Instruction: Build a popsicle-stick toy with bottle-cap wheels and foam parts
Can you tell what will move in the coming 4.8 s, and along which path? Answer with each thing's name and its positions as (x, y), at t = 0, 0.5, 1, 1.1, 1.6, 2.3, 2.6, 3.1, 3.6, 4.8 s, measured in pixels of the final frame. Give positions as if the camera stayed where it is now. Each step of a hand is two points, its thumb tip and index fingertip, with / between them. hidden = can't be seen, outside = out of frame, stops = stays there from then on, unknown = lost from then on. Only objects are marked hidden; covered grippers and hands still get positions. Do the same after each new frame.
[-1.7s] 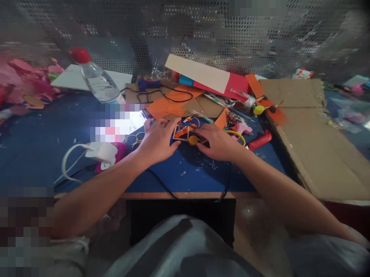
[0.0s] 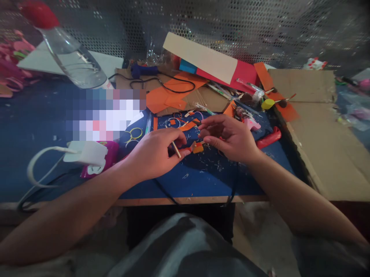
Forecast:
stick toy with bottle-cap wheels and orange foam: (188, 148) (190, 152) (192, 152) (193, 152) (193, 156) (189, 156) stops
left hand: (189, 151)/(183, 147) (195, 161)/(189, 155) (195, 172)/(190, 163) (192, 172)/(190, 160) (181, 162)/(191, 154) (189, 160)/(191, 141) (189, 157)/(194, 136) (191, 156)/(196, 140) stops
right hand: (202, 141)/(201, 124) (202, 144)/(200, 131) (205, 148)/(199, 135) (205, 146)/(199, 133) (205, 144)/(200, 130) (203, 154)/(202, 138) (202, 155)/(200, 141) (201, 154)/(199, 145) (202, 153)/(201, 148) (198, 153)/(198, 149)

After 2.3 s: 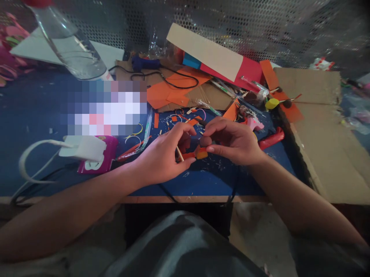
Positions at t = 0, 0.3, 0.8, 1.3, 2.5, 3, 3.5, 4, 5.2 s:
stick toy with bottle-cap wheels and orange foam: (191, 154) (190, 154) (189, 153) (190, 153) (190, 154) (191, 154) (190, 153) (196, 153) (199, 144)
left hand: (190, 158)/(194, 139) (191, 155)/(196, 134) (192, 155)/(199, 137) (191, 155)/(199, 138) (191, 154)/(199, 139) (188, 156)/(198, 136) (193, 158)/(198, 134) (196, 159)/(194, 121) (195, 148)/(193, 118)
right hand: (205, 152)/(205, 136) (204, 154)/(204, 139) (203, 153)/(202, 143) (205, 152)/(204, 146) (200, 152)/(200, 147) (203, 158)/(200, 140) (197, 159)/(191, 145) (200, 145)/(199, 133) (228, 121)/(216, 115)

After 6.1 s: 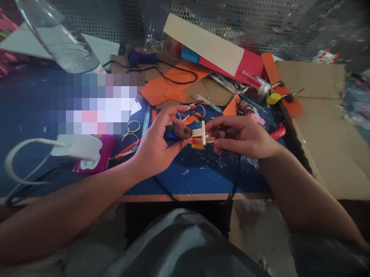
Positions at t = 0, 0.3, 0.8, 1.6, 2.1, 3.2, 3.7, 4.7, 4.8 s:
stick toy with bottle-cap wheels and orange foam: (192, 137) (190, 137) (189, 134) (184, 131) (185, 132) (185, 136) (185, 136) (189, 138) (190, 138)
left hand: (187, 139)/(188, 110) (187, 138)/(191, 110) (190, 138)/(186, 108) (197, 134)/(179, 109) (195, 137)/(182, 117) (194, 139)/(185, 120) (196, 139)/(187, 123) (206, 147)/(192, 131) (209, 148)/(196, 138)
right hand: (211, 146)/(205, 135) (207, 147)/(206, 138) (206, 143)/(209, 139) (203, 153)/(196, 136) (202, 148)/(202, 140) (205, 142)/(211, 139) (201, 148)/(201, 136) (199, 155)/(200, 149) (198, 155)/(200, 149)

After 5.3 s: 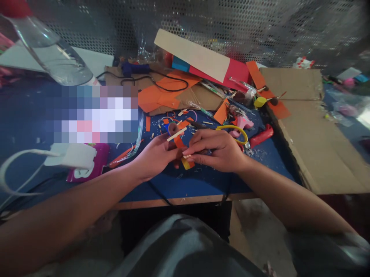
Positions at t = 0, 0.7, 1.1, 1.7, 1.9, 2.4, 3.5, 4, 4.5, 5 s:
stick toy with bottle-cap wheels and orange foam: (180, 145) (180, 146) (180, 146) (179, 146) (179, 146) (179, 146) (174, 139) (174, 136) (175, 131) (177, 131)
left hand: (198, 155)/(187, 143) (199, 155)/(183, 144) (200, 155)/(185, 150) (200, 154)/(186, 149) (199, 154)/(184, 152) (200, 155)/(190, 146) (192, 140)/(175, 131) (186, 138)/(179, 131) (188, 136)/(177, 138) (189, 136)/(180, 133)
right hand: (187, 161)/(181, 155) (186, 165)/(182, 161) (186, 164)/(184, 161) (186, 166)/(184, 160) (186, 170)/(184, 162) (185, 167)/(180, 160) (186, 163)/(183, 151) (187, 158)/(182, 150) (192, 148)/(197, 138) (199, 149)/(201, 143)

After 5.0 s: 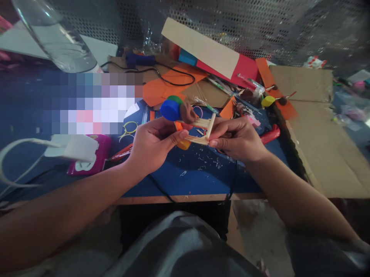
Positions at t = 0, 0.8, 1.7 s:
stick toy with bottle-cap wheels and orange foam: (185, 126) (182, 139) (180, 139)
left hand: (199, 132)/(187, 128) (192, 142)/(181, 121) (177, 144)/(176, 110)
right hand: (207, 146)/(209, 140) (214, 123)/(215, 116) (213, 122)/(202, 116)

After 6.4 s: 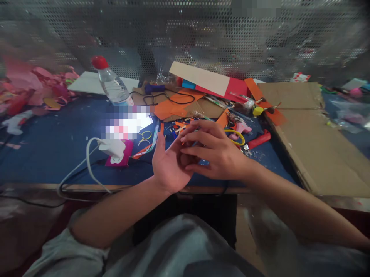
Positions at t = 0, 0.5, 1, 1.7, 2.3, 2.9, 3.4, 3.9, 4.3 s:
left hand: (161, 131)/(192, 124) (208, 130)/(226, 137) (224, 157)/(222, 157) (195, 139)/(191, 149) (195, 149)/(193, 151) (194, 148)/(193, 155) (194, 151)/(196, 154) (196, 151)/(195, 156) (196, 150)/(193, 155)
right hand: (185, 168)/(181, 153) (230, 100)/(226, 90) (206, 120)/(206, 111) (187, 156)/(183, 134) (188, 152)/(183, 144) (186, 157)/(181, 144) (186, 155)/(180, 137) (188, 152)/(182, 143) (187, 154)/(182, 143)

